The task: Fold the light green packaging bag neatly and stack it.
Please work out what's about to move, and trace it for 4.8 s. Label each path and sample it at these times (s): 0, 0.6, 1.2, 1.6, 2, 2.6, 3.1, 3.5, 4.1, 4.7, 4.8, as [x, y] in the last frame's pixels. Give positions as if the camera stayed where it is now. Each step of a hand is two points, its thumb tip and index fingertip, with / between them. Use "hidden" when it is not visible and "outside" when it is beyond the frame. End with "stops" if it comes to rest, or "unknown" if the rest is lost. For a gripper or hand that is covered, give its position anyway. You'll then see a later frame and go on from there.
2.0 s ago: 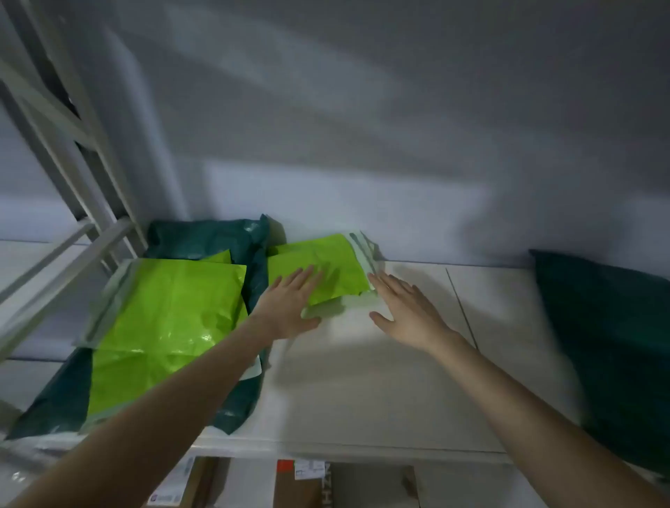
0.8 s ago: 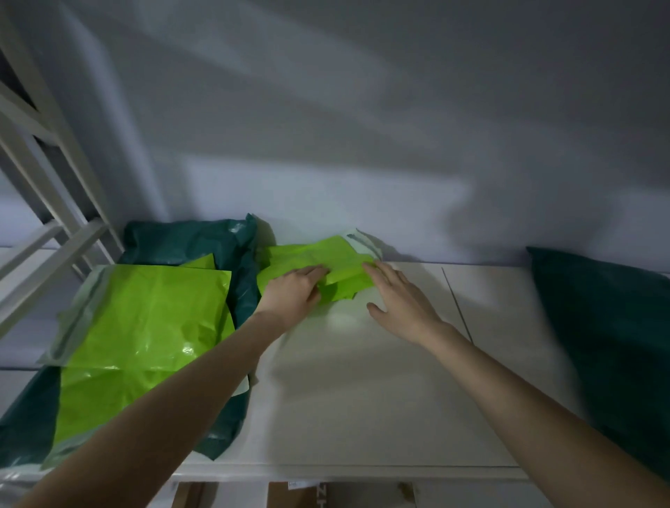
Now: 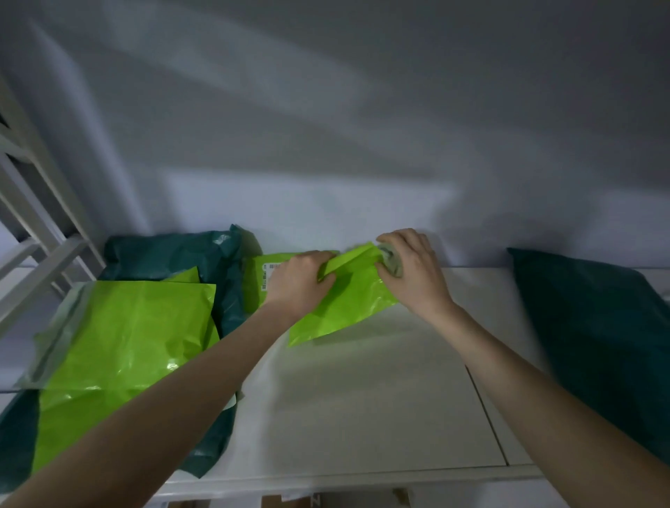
light green mailer bag: hidden hidden [311, 278] [327, 289] [347, 289] [373, 294] [353, 331] [321, 357] [323, 385] [321, 384] [323, 379]
light green mailer bag: [345, 291] [355, 274] [390, 293] [395, 308] [397, 333] stops
left hand: [334, 270]/[337, 255] [363, 252]/[349, 245] [322, 239]/[306, 258] [344, 254]/[334, 265] [363, 251]/[351, 261] [398, 303]/[386, 234] [323, 305]/[324, 295] [296, 338]/[293, 331] [282, 377]/[287, 364] [304, 373]/[302, 336] [312, 385]/[308, 349]
right hand: [377, 264]/[379, 243] [368, 257]/[373, 248] [426, 270]/[418, 268] [431, 299]/[446, 265] [388, 273]/[379, 269] [373, 266]/[369, 252] [374, 305]/[370, 282] [344, 343]/[345, 324] [347, 381]/[349, 368] [325, 376]/[343, 345] [317, 387]/[335, 357]

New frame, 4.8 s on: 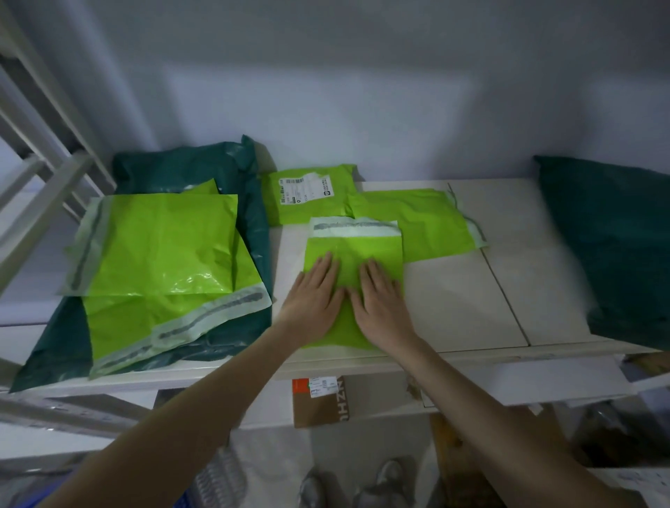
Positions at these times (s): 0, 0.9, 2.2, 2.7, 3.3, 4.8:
light green mailer bag: [353, 281] [363, 292] [371, 297] [366, 298] [364, 285] [366, 259]
light green mailer bag: [418, 222] [445, 215] [453, 211] stops
left hand: [343, 285]/[336, 254] [391, 289]/[383, 256] [365, 268]/[360, 238] [357, 309]/[350, 272] [339, 277]/[318, 246] [317, 235]/[328, 228]
right hand: [348, 286]/[362, 262] [432, 261]/[442, 245] [373, 270]/[380, 241] [371, 305]/[381, 274] [385, 283]/[396, 256] [410, 255]/[403, 249]

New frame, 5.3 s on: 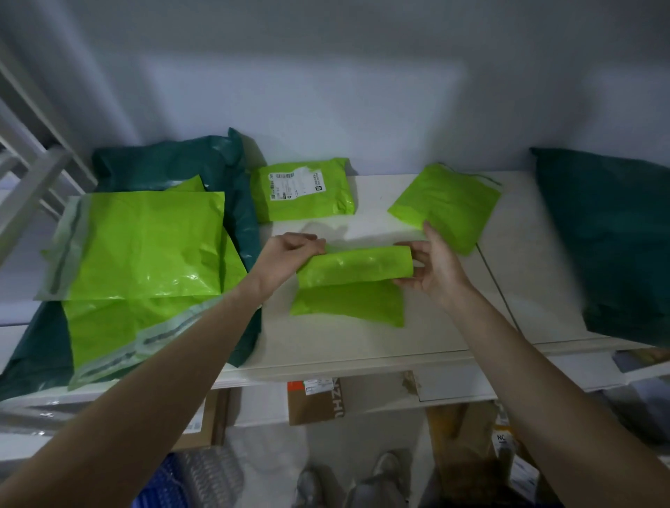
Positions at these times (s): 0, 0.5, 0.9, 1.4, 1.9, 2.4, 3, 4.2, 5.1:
light green mailer bag: [353, 283] [348, 283] [362, 280] [363, 281] [364, 280] [363, 283] [364, 281] [373, 277] [387, 271]
left hand: [324, 243]/[326, 248] [315, 247]/[291, 252] [313, 263]/[314, 272] [320, 274]/[309, 285] [319, 275]/[305, 294] [319, 283]/[299, 278] [354, 278]/[352, 245] [325, 283]/[323, 257] [352, 318]/[344, 281]
right hand: [415, 225]/[395, 246] [382, 279]/[398, 249] [384, 276]/[407, 259] [389, 293]/[410, 262] [390, 302]/[410, 274] [387, 304]/[409, 278] [360, 283]/[365, 256] [361, 291]/[363, 274] [348, 307]/[353, 281]

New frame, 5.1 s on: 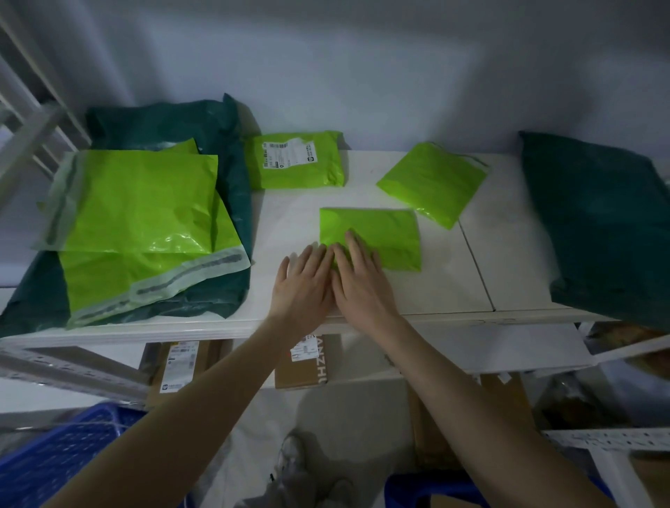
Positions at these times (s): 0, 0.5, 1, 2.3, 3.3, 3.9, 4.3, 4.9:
light green mailer bag: [371, 238] [376, 235] [375, 234] [374, 221] [357, 167] [387, 151] [392, 152] [392, 152]
light green mailer bag: [433, 183] [433, 183] [433, 183] [433, 183] [445, 177] [457, 200] [457, 202] [440, 241]
left hand: [335, 279]/[330, 246] [346, 276]/[343, 240] [344, 281]/[335, 255] [345, 229]/[344, 229] [329, 176]/[326, 163] [369, 152]/[362, 146] [392, 165]/[363, 139] [405, 232]/[399, 217]
right hand: [332, 269]/[339, 247] [349, 276]/[355, 257] [383, 280]/[392, 261] [397, 240]/[408, 234] [414, 192]/[423, 174] [439, 215]/[453, 222] [442, 205]/[456, 204] [426, 251]/[439, 241]

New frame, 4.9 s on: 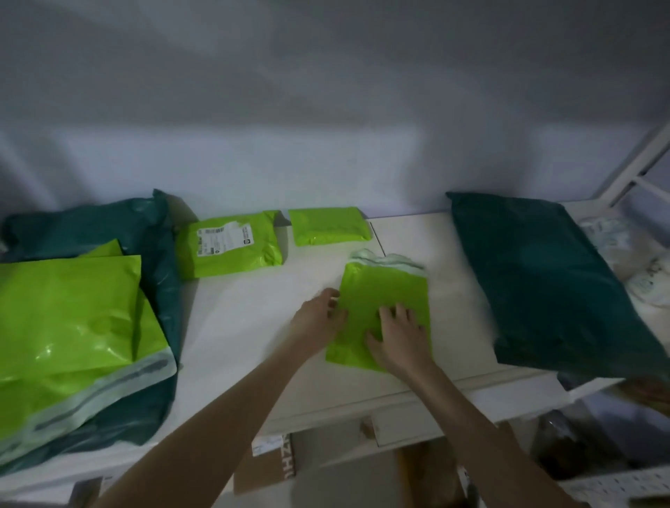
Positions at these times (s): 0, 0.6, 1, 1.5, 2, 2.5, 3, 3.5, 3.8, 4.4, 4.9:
light green mailer bag: [381, 312] [303, 345] [299, 332] [297, 344] [301, 345] [303, 345] [304, 342] [295, 345] [297, 336] [299, 333] [306, 319]
left hand: [343, 309]/[338, 293] [261, 339]/[266, 337] [256, 327]/[257, 316] [299, 344]/[290, 312] [286, 300]/[286, 273] [298, 308]/[294, 280] [300, 307]/[262, 273] [286, 371]/[290, 329] [292, 375]/[283, 326] [259, 326]/[251, 311] [259, 316]/[259, 306]
right hand: [366, 326]/[380, 313] [332, 355]/[351, 329] [327, 330]/[342, 321] [305, 338]/[316, 309] [309, 307]/[312, 273] [302, 308]/[307, 279] [301, 310]/[340, 275] [312, 360]/[323, 327] [304, 363]/[321, 325] [331, 328]/[352, 312] [351, 321]/[353, 317]

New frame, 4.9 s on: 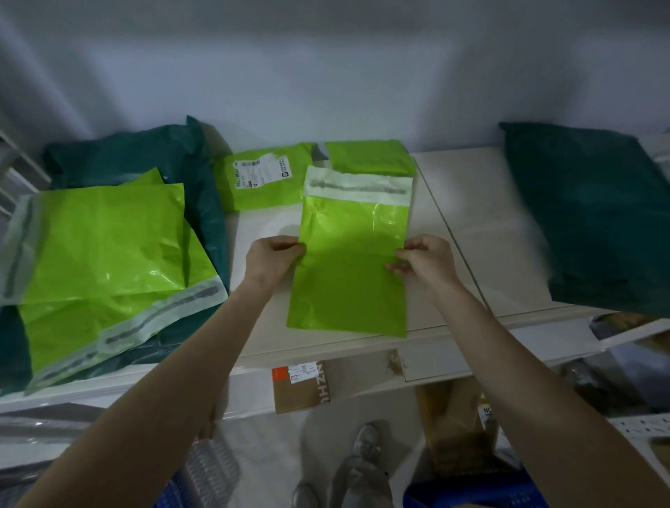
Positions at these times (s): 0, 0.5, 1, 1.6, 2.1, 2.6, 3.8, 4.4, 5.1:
light green mailer bag: [352, 252] [357, 250] [357, 265] [358, 277] [356, 280] [354, 278] [355, 278] [359, 275] [350, 275]
left hand: [303, 248]/[302, 240] [292, 241]/[308, 244] [291, 209]/[317, 238] [327, 275]/[326, 241] [326, 271]/[315, 223] [320, 248]/[307, 232] [312, 264]/[316, 252] [324, 293]/[320, 261] [331, 277]/[327, 244]
right hand: [397, 256]/[401, 251] [413, 228]/[403, 240] [397, 246]/[397, 235] [392, 262]/[413, 257] [388, 293]/[395, 284] [385, 293]/[398, 287] [383, 292]/[404, 281] [409, 288]/[400, 267] [351, 266]/[356, 237]

